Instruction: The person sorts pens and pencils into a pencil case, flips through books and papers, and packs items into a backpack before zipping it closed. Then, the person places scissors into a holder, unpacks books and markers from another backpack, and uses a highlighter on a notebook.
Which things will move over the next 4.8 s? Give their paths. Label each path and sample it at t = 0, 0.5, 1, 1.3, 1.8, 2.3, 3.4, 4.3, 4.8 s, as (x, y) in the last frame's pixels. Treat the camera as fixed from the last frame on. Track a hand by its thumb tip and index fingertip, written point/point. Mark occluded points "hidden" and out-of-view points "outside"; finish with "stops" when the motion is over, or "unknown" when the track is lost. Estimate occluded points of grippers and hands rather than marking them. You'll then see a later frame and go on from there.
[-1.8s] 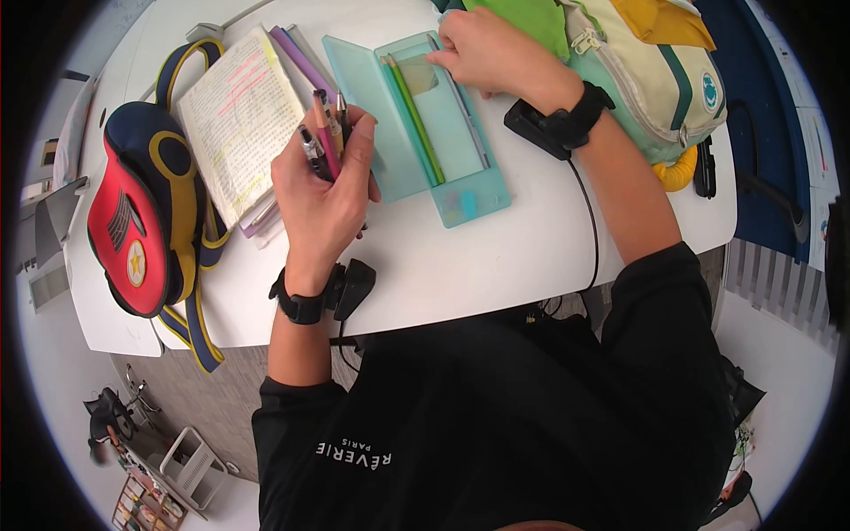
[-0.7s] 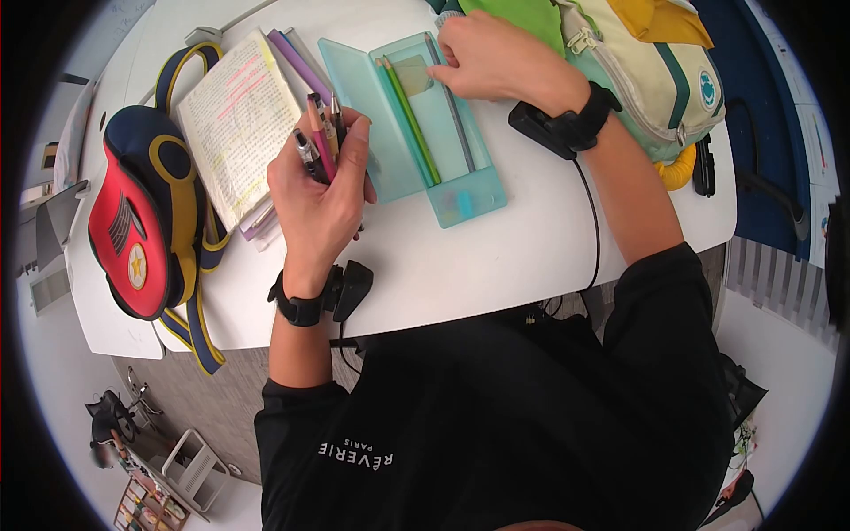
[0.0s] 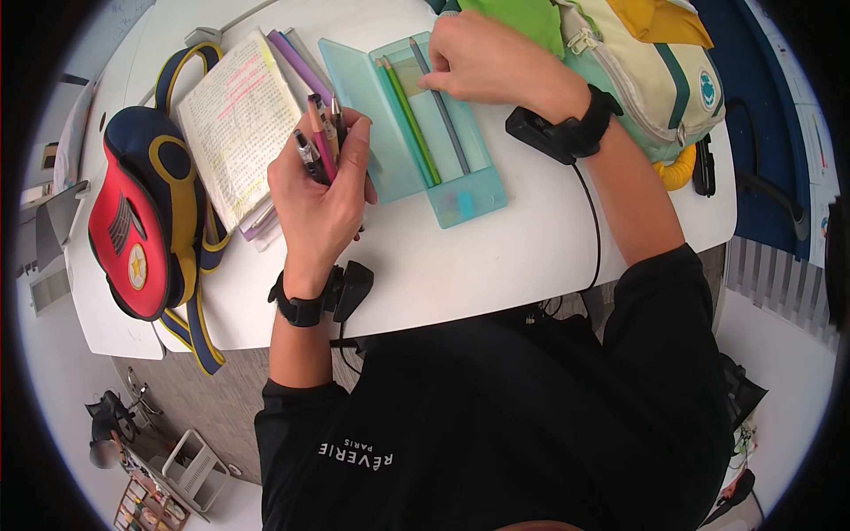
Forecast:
gray pencil: (442, 106) (422, 97) (414, 115) (414, 115) (414, 117) (414, 111) (449, 106) (449, 105) (442, 110)
right hand: (436, 80)/(454, 71) (413, 77)/(436, 74) (404, 97)/(431, 94) (422, 97)/(436, 93) (423, 101)/(428, 94) (414, 95)/(440, 95) (456, 88)/(460, 81) (446, 89)/(479, 75) (434, 105)/(468, 72)

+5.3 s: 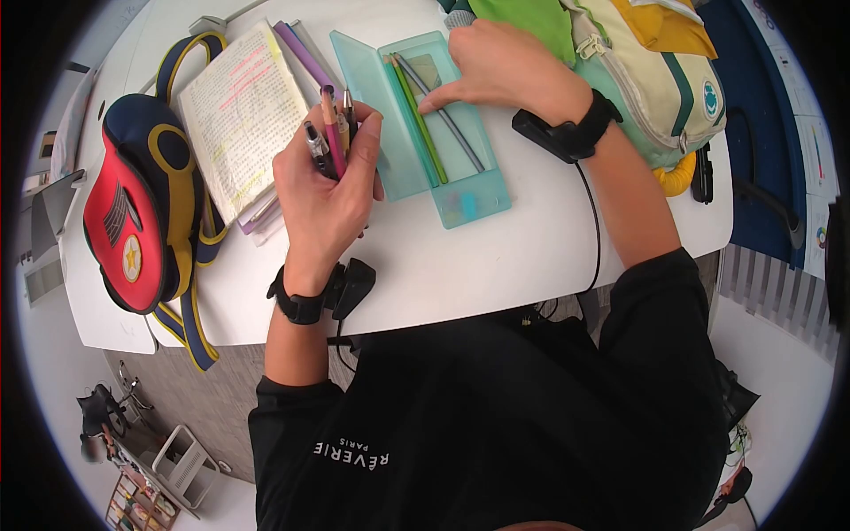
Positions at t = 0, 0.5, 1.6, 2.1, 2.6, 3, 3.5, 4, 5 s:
bunch of pens and pencils: (336, 150) (295, 167) (344, 192) (361, 185) (321, 172) (314, 172) (312, 172) (316, 169) (332, 182)
magenta pencil: (339, 158) (279, 175) (326, 188) (351, 139) (478, 57) (438, 103) (438, 115) (438, 123) (438, 123)
clear click pen with black grip: (353, 145) (310, 166) (349, 196) (377, 194) (338, 172) (326, 172) (322, 171) (327, 169) (343, 186)
pen with beige grip: hidden (298, 168) (350, 188) (362, 184) (322, 176) (313, 176) (309, 175) (313, 170) (333, 182)
pen with gray grip: (332, 173) (288, 179) (328, 191) (343, 188) (312, 181) (304, 181) (302, 180) (304, 177) (321, 185)
left hand: (377, 119)/(372, 118) (308, 105)/(335, 105) (395, 150)/(405, 166) (417, 181)/(416, 163) (347, 130)/(353, 119) (329, 125)/(339, 114) (323, 123)/(334, 111) (339, 123)/(347, 115) (374, 150)/(384, 150)
right hand: (428, 107)/(478, 69) (367, 71)/(396, 61) (338, 135)/(341, 104) (365, 47)/(366, 54) outside (400, 42)/(419, 56) (424, 76)/(438, 71) (405, 51)/(425, 49) (358, 128)/(359, 109)

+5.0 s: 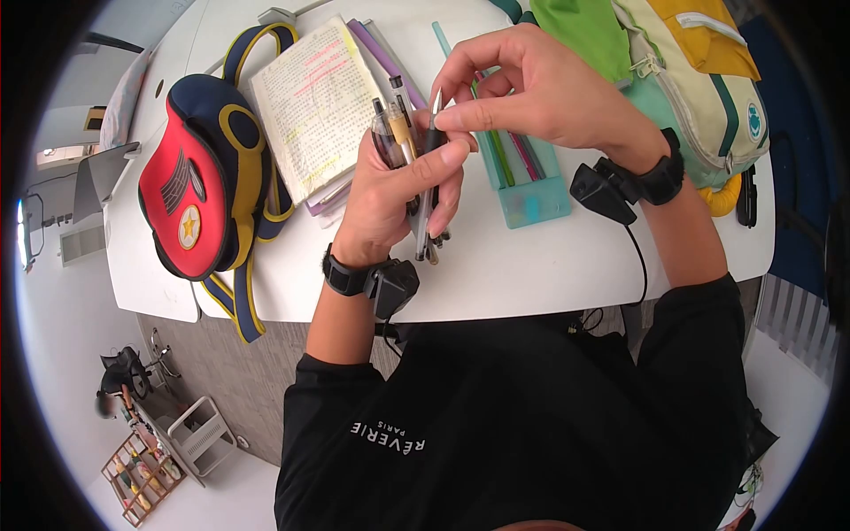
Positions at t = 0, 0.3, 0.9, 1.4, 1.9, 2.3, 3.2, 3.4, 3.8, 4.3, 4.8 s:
bunch of pens and pencils: (414, 170) (408, 168) (407, 160) (400, 160) (402, 160) (426, 180) (412, 176) (404, 173) (380, 165) (396, 173) (420, 182)
clear click pen with black grip: (428, 174) (428, 171) (474, 120) (538, 110) (539, 135) stops
clear pen with black cap: (417, 157) (413, 153) (409, 151) (401, 147) (404, 148) (435, 165) (482, 53) (460, 9) (398, 64) (425, 128) (459, 142)
pen with beige grip: (416, 170) (409, 168) (409, 164) (400, 161) (403, 160) (429, 178) (419, 171) (411, 164) (383, 154) (404, 165) (428, 179)
pen with gray grip: (404, 171) (397, 168) (398, 166) (393, 165) (395, 165) (418, 180) (407, 173) (398, 169) (373, 162) (390, 171) (414, 179)
left hand: (457, 145)/(464, 147) (427, 118)/(461, 140) (399, 97)/(448, 120) (381, 95)/(424, 116) (391, 97)/(429, 120) (457, 135)/(463, 168) (414, 108)/(468, 135) (400, 101)/(460, 113) (344, 93)/(396, 66) (393, 109)/(435, 124) (444, 134)/(470, 150)
right hand: (444, 123)/(443, 107) (444, 91)/(441, 96) (484, 6)/(472, 27) (495, 42)/(503, 49) (499, 52)/(513, 55) (457, 109)/(458, 106) outside outside (495, 68)/(461, 59) (499, 44)/(463, 53) (470, 72)/(426, 48)

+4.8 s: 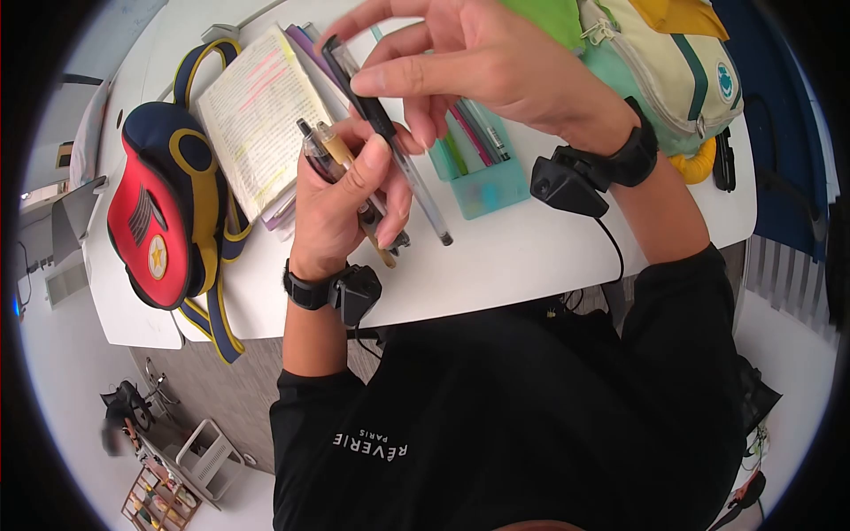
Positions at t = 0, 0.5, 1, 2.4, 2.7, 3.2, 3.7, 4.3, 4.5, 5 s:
bunch of pens and pencils: (353, 187) (335, 179) (333, 180) (353, 179) (363, 185) (350, 184) (333, 174) stops
clear pen with black cap: (390, 138) (451, 71) (446, 113) stops
pen with beige grip: (361, 183) (341, 171) (339, 171) (361, 173) (371, 177) (367, 123) (457, 53) (476, 99) stops
pen with gray grip: (347, 185) (328, 176) (327, 176) (348, 177) (358, 180) (347, 179) (330, 170) stops
left hand: (370, 133)/(405, 145) (311, 111)/(362, 110) (307, 111)/(359, 112) (381, 121)/(408, 144) (408, 142)/(418, 155) (331, 110)/(407, 134) (291, 103)/(344, 120) stops
right hand: (375, 64)/(339, 46) (434, 25)/(424, 1) (433, 79)/(422, 53) (387, 81)/(395, 77) (372, 147)/(378, 121) (363, 66)/(373, 63) outside (450, 62)/(464, 44) (461, 71)/(483, 48) (477, 110)/(501, 74)

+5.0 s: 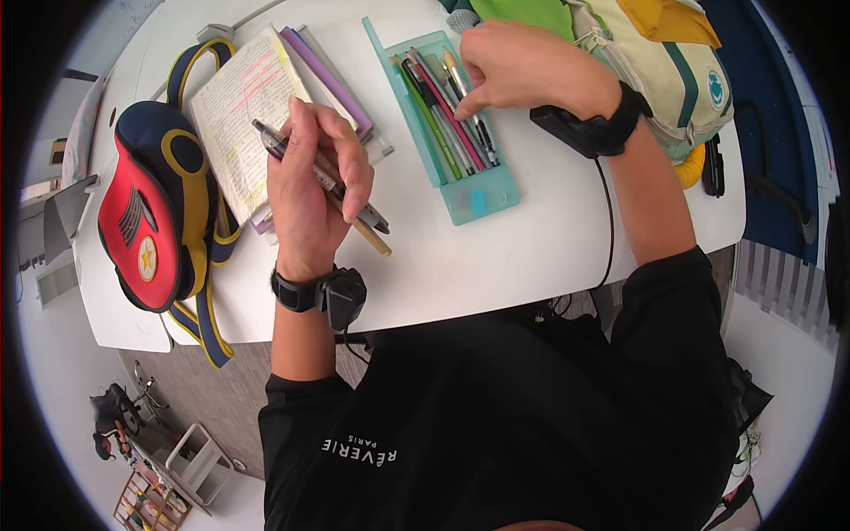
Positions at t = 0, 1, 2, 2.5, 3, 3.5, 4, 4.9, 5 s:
bunch of pens and pencils: (323, 181) (325, 179) (354, 195) (366, 203) (356, 207) (322, 194) (346, 205) stops
pen with beige grip: (470, 108) (462, 112) hidden hidden (447, 115) (447, 115) hidden hidden hidden
pen with gray grip: (320, 177) (322, 175) (354, 191) (364, 173) (363, 60) (291, 92) (359, 139) (444, 112) (444, 112)
wooden pencil with green tip: hidden hidden hidden hidden (360, 204) (322, 185) (346, 196) (345, 187) (342, 188)
left hand: (283, 108)/(333, 126) (285, 108)/(336, 126) (399, 144)/(409, 174) (412, 154)/(411, 179) (368, 138)/(378, 175) (292, 115)/(330, 82) (361, 139)/(372, 157) (310, 114)/(360, 132) unknown
right hand: (468, 116)/(493, 81) (459, 110)/(506, 71) (371, 130)/(365, 98) (356, 126)/(369, 110) outside (374, 51)/(366, 51) (363, 94)/(365, 96) (421, 63)/(447, 64) (420, 72)/(448, 66)

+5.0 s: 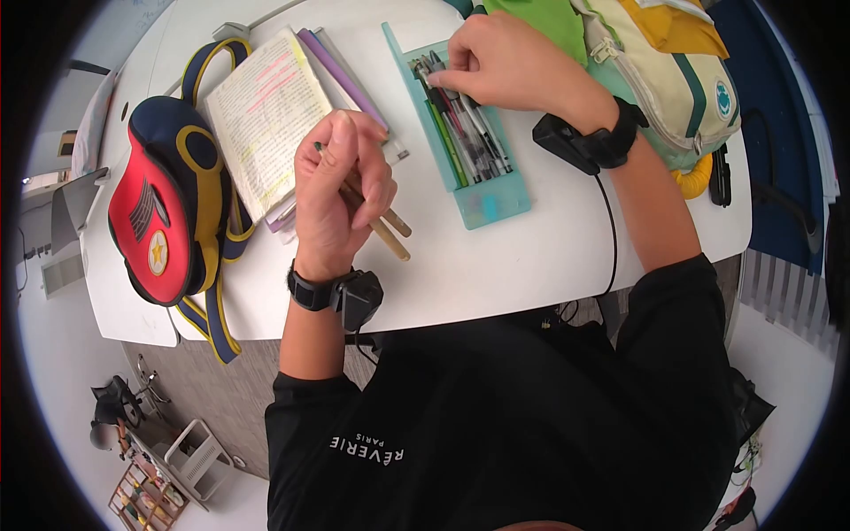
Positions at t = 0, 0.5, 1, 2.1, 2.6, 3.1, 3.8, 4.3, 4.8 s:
bunch of pens and pencils: (360, 201) (347, 202) (327, 189) (332, 117) (364, 135) (374, 141) (355, 138) stops
pen with gray grip: (460, 118) (456, 137) hidden hidden hidden hidden hidden hidden hidden
wooden pencil with green tip: (360, 189) (344, 191) (331, 181) (329, 110) (369, 133) (389, 117) (471, 125) stops
right hand: (437, 78)/(464, 73) (409, 118)/(442, 107) (396, 229)/(416, 189) (394, 155)/(437, 134) (381, 110)/(369, 87) (376, 77)/(388, 78) (449, 78)/(484, 71) (466, 110)/(479, 95) (470, 123)/(482, 106)

